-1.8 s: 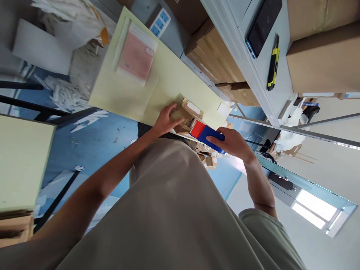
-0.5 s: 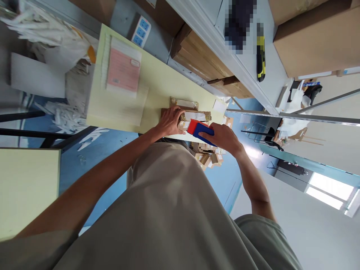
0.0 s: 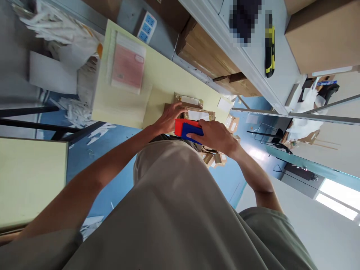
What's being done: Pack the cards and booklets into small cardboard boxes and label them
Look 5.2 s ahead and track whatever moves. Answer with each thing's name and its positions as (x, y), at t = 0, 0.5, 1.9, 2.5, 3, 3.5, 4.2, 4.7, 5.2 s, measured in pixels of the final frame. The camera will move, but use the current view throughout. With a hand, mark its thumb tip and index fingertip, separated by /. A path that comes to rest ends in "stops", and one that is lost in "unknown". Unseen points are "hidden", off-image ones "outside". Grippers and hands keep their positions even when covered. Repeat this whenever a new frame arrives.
small cardboard box: (191, 115) (191, 115) (195, 114) (194, 116) (197, 116) (198, 115) (255, 124) (255, 124) (208, 115)
red and blue tape dispenser: (190, 130) (191, 131) (204, 118) (230, 126) (218, 122) (217, 123) (300, 75) (290, 72) (290, 72)
left hand: (186, 125)/(187, 111) (184, 125)/(189, 117) (177, 114)/(174, 115) (174, 112)/(173, 114) (178, 112)/(177, 115) (179, 112)/(178, 114) (294, 108)/(297, 96) (213, 108)/(207, 98) (185, 116)/(179, 118)
right hand: (187, 134)/(198, 131) (188, 135)/(202, 131) (202, 119)/(204, 115) (227, 127)/(229, 127) (216, 123)/(219, 122) (214, 127)/(213, 125) (290, 90)/(286, 81) (256, 102)/(246, 101) (205, 120)/(205, 121)

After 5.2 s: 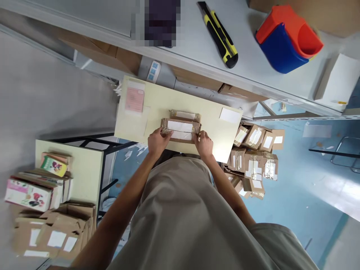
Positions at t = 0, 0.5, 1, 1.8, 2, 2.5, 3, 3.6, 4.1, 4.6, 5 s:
small cardboard box: (181, 128) (178, 121) (177, 120) (174, 125) (176, 123) (177, 123) (174, 124) (179, 125) stops
pink card in a clear sleeve: (134, 98) (134, 98) (134, 98) (134, 98) (134, 98) (134, 98) (134, 98) (134, 98) (134, 98) (136, 98) (116, 92)
left hand: (170, 131)/(166, 133) (162, 129)/(163, 127) (157, 125)/(160, 122) (157, 121)/(158, 121) (156, 121)/(158, 122) (155, 122)/(152, 125) (148, 113)/(151, 111) outside (121, 104)/(122, 100) (130, 112)/(133, 108) (114, 99)/(121, 102)
right hand: (195, 134)/(199, 135) (199, 136)/(200, 137) (198, 132)/(197, 130) (194, 130)/(198, 128) (187, 130)/(199, 126) (199, 129)/(202, 128) (197, 122)/(204, 117) outside (105, 85)/(114, 73) unknown

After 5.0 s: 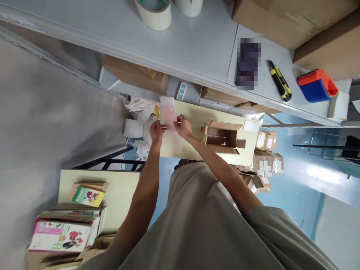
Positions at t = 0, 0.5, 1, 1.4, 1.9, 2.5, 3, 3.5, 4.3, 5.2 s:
small cardboard box: (222, 137) (222, 137) (219, 137) (216, 136) (217, 136) (219, 135) (219, 136) (216, 132) (217, 135) (225, 140)
pink card in a clear sleeve: (168, 113) (220, 127) (245, 133) (237, 138) (233, 141) (248, 142) (248, 142) (248, 142) hidden hidden
left hand: (162, 119)/(163, 121) (205, 130)/(200, 132) (225, 132)/(224, 130) (218, 136)/(221, 135) (214, 138)/(218, 138) (204, 134)/(199, 130) (221, 148)/(214, 134) (209, 137)/(208, 127) (208, 137)/(209, 132) (218, 138)/(219, 135)
right hand: (174, 122)/(175, 122) (221, 137)/(219, 136) (242, 139)/(239, 135) (239, 141)/(237, 136) (240, 141)/(237, 138) (244, 140)/(240, 138) (226, 154)/(228, 140) (230, 137)/(229, 134) (232, 141)/(231, 136) (242, 143)/(239, 139)

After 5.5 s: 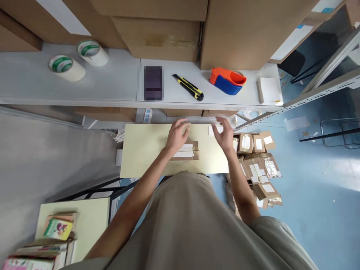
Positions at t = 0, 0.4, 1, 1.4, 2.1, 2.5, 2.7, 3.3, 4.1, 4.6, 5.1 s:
red and blue tape dispenser: (227, 81) (225, 79) (209, 117) (186, 144) (167, 163) (163, 166) (163, 167) (171, 155) (166, 151) (176, 151) (190, 150)
left hand: (188, 128)/(191, 125) (216, 99)/(221, 96) (199, 136)/(198, 132) (179, 157)/(180, 156) (147, 156)/(155, 156) (149, 158)/(155, 159) (151, 158)/(156, 160) (159, 150)/(161, 153) (169, 149)/(170, 150) (169, 151)/(172, 148) (173, 153)/(174, 150)
right hand: (213, 124)/(213, 118) (225, 80)/(228, 75) (206, 129)/(210, 121) (180, 155)/(187, 148) (164, 173)/(174, 164) (156, 173)/(171, 166) (156, 172)/(171, 166) (163, 158)/(180, 156) (157, 153)/(173, 151) (169, 154)/(181, 152) (185, 153)/(194, 150)

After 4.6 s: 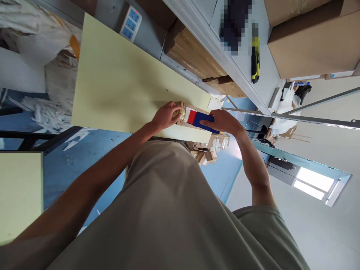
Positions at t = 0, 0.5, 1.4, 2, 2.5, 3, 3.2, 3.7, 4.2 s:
red and blue tape dispenser: (202, 121) (203, 122) (197, 123) (214, 125) (210, 124) stops
left hand: (181, 114)/(183, 112) (181, 117)/(183, 114) (178, 115)/(174, 116) stops
right hand: (198, 122)/(208, 123) (201, 124)/(208, 123) (200, 125)/(199, 119) (218, 127)/(219, 125) (213, 127)/(215, 124) unknown

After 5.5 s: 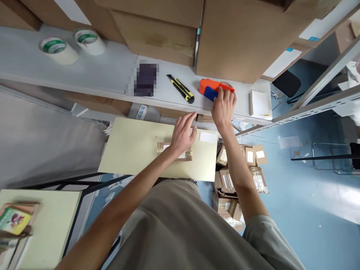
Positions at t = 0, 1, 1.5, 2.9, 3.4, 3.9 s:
small cardboard box: (175, 152) (171, 156) (170, 154) stops
left hand: (193, 126)/(196, 112) (160, 157)/(161, 160) (152, 165)/(157, 161) (198, 142)/(200, 141) (200, 137)/(199, 138) (199, 137)/(198, 136)
right hand: (216, 98)/(216, 88) (185, 156)/(189, 156) (183, 168)/(184, 165) (213, 143)/(213, 141) (213, 141)/(213, 142) (213, 137)/(211, 138)

